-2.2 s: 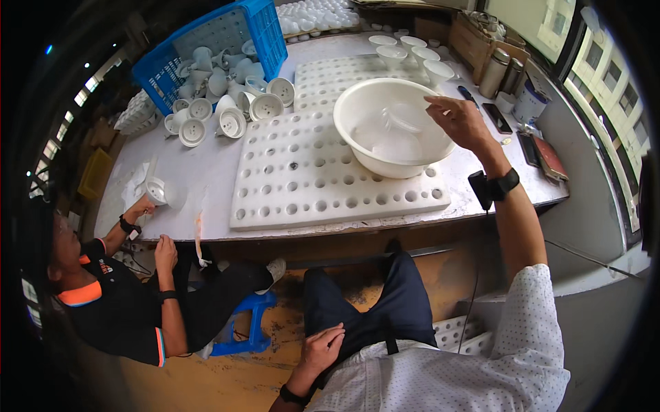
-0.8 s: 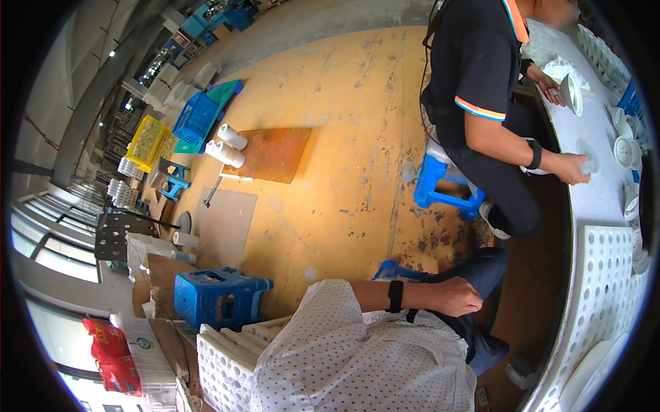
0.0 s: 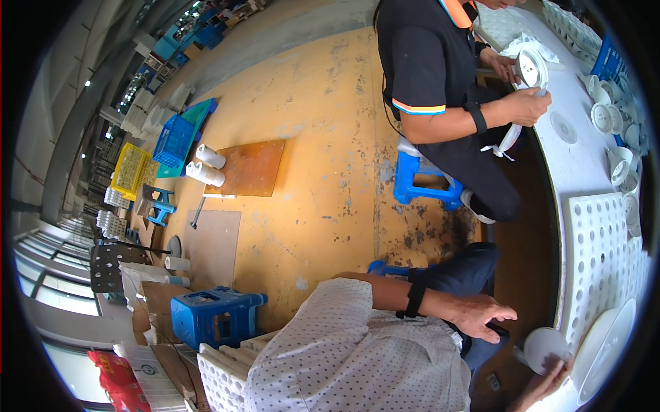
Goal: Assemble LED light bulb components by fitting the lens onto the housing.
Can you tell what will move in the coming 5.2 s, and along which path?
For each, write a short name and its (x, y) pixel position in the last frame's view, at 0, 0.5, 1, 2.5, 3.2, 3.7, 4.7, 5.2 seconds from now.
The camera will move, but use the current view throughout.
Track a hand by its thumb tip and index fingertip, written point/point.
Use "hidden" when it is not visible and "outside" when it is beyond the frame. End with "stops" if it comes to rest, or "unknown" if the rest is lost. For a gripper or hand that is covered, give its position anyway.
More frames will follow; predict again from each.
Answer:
clear textured round lens: (546, 350) (510, 323) (497, 317) (506, 302) (560, 350) (572, 371) (514, 308) (493, 294)
left hand: (492, 340)/(511, 316) (497, 324)/(497, 323) (493, 317)/(494, 313) (495, 305)/(496, 306) (476, 291)/(476, 295) (483, 311)/(482, 313) (492, 309)/(502, 297) (486, 304)/(485, 300)
right hand: (563, 360)/(568, 352) (529, 324)/(540, 311) (477, 328)/(509, 297) (489, 315)/(522, 283) (516, 373)/(588, 346) (528, 388)/(594, 363) (487, 325)/(536, 287) unknown

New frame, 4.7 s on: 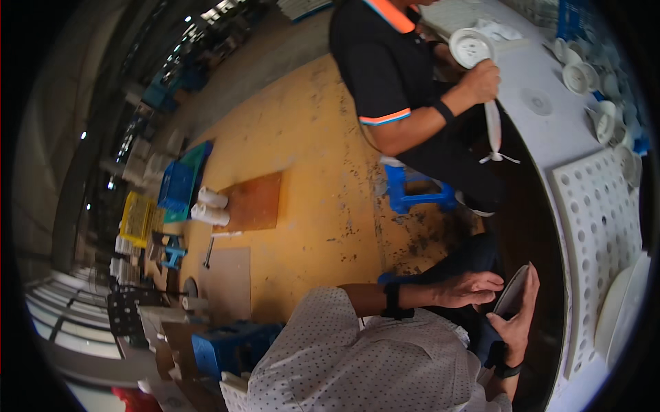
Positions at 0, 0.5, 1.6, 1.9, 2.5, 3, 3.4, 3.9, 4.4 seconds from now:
clear textured round lens: (511, 293) (491, 283) (487, 298) (488, 302) (565, 337) (573, 361) (506, 310) (485, 308) (484, 305)
left hand: (489, 298)/(499, 284) (485, 294)/(483, 291) (477, 293)/(485, 286) (479, 302)/(486, 297) (484, 295)/(485, 300) (479, 301)/(477, 305) (483, 325)/(499, 308) (477, 311)/(482, 313) (474, 308)/(477, 311)

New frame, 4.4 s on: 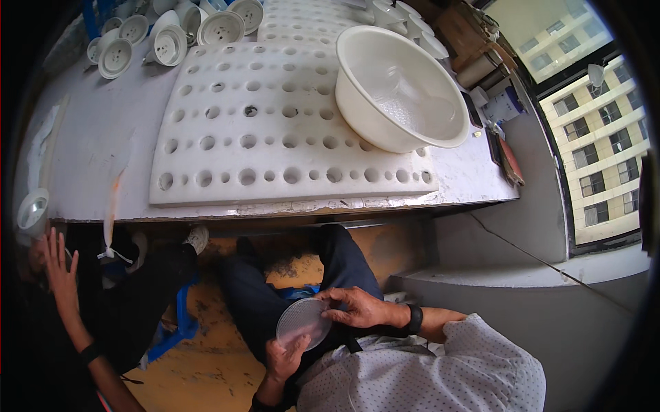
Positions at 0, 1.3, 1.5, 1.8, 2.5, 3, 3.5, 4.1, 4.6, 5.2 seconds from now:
clear textured round lens: (303, 324) (298, 343) (295, 342) (288, 336) (284, 349) (289, 326) (303, 313) (344, 294) (534, 357) (429, 193)
left hand: (306, 337)/(309, 329) (302, 355)/(296, 344) (300, 354)/(293, 344) (294, 351)/(287, 340) (288, 342)/(279, 338) (251, 370)/(243, 368) (275, 350)/(270, 350) (252, 333)/(248, 323) (254, 332)/(240, 321) (272, 335)/(258, 320)
right hand: (326, 318)/(314, 300) (304, 325)/(291, 319) (299, 325)/(296, 319) (296, 311)/(288, 300) (304, 354)/(258, 363) (307, 336)/(257, 314) (344, 316)/(265, 277) (405, 254)/(290, 259) (561, 327)/(557, 339) (491, 183)/(410, 138)

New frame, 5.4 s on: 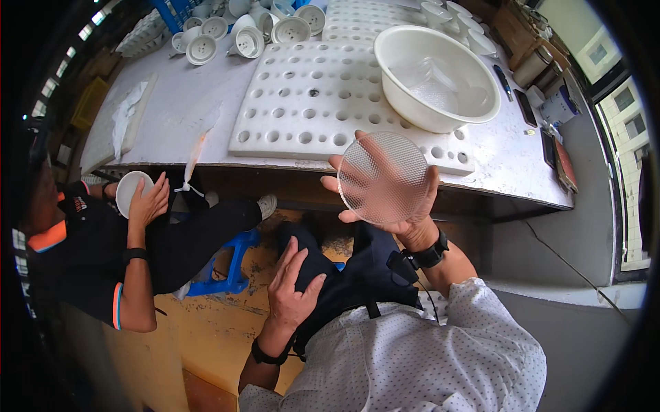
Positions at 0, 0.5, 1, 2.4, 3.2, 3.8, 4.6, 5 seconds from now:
clear textured round lens: (383, 178) (342, 229) (320, 276) (299, 258) (309, 249) (317, 250) (321, 248) (320, 260)
left hand: (318, 275)/(303, 250) (328, 292)/(304, 269) (334, 323)/(291, 302) (194, 410)/outside outside outside outside outside
right hand: (444, 160)/(360, 132) (413, 242)/(309, 178) (341, 338)/(299, 223) (305, 281)/(284, 221) (315, 276)/(293, 219) (326, 276)/(304, 218) (331, 270)/(305, 223) (329, 282)/(302, 233)

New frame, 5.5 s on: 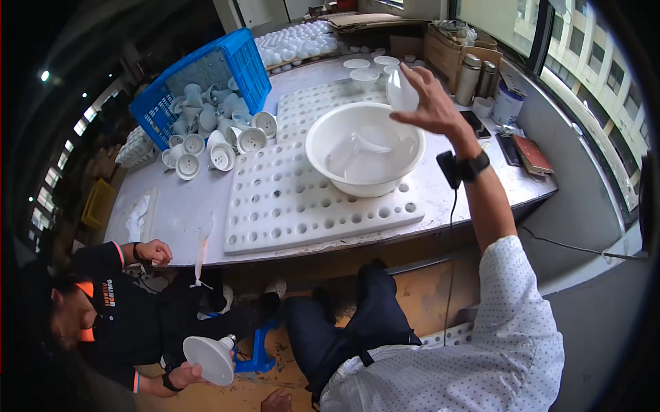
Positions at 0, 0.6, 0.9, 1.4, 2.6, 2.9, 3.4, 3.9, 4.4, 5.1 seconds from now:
clear textured round lens: (400, 94) (303, 280) (320, 283) (354, 254) (345, 286) (339, 293) (346, 277) (326, 232) (238, 285) (248, 207)
white conical LED bulb: (210, 358) (210, 358) (254, 283) (292, 275) (320, 308) (323, 307) (316, 306) (273, 287) (274, 362) (254, 297)
left hand: (288, 397)/(280, 387) (288, 345)/(255, 335) (270, 291)/(243, 283) (302, 279)/(284, 264) (331, 317)/(322, 305) (323, 318)/(318, 311) (326, 316)/(320, 306) (301, 303)/(297, 295) (298, 355)/(294, 346) (286, 313)/(283, 305)
right hand: (397, 117)/(405, 64) (313, 307)/(292, 248) (331, 299)/(310, 248) (368, 279)/(351, 212) (355, 318)/(332, 258) (352, 324)/(322, 271) (358, 294)/(337, 246) (342, 229)/(320, 209) (253, 278)/(226, 269) (271, 227)/(274, 207)

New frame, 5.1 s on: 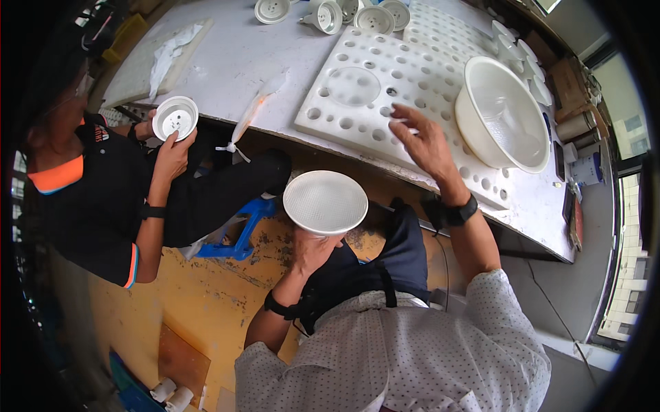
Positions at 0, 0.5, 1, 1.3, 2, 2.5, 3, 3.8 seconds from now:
white conical LED bulb: (325, 203) (378, 212) (385, 223) (394, 221) (443, 233) (497, 176) (564, 89) (517, 70)
left hand: (340, 231)/(339, 219) (382, 244)/(379, 233) (382, 262)/(383, 262) (384, 267)/(388, 269) (412, 267)/(416, 265) (473, 209)/(471, 212) (523, 111)/(513, 118) (451, 161)/(446, 153)
right hand: (389, 129)/(395, 107) (412, 265)/(395, 175) (435, 275)/(426, 184) (436, 271)/(426, 180) (456, 281)/(459, 186) (510, 224)/(517, 121) (580, 122)/(564, 68) (514, 83)/(520, 53)

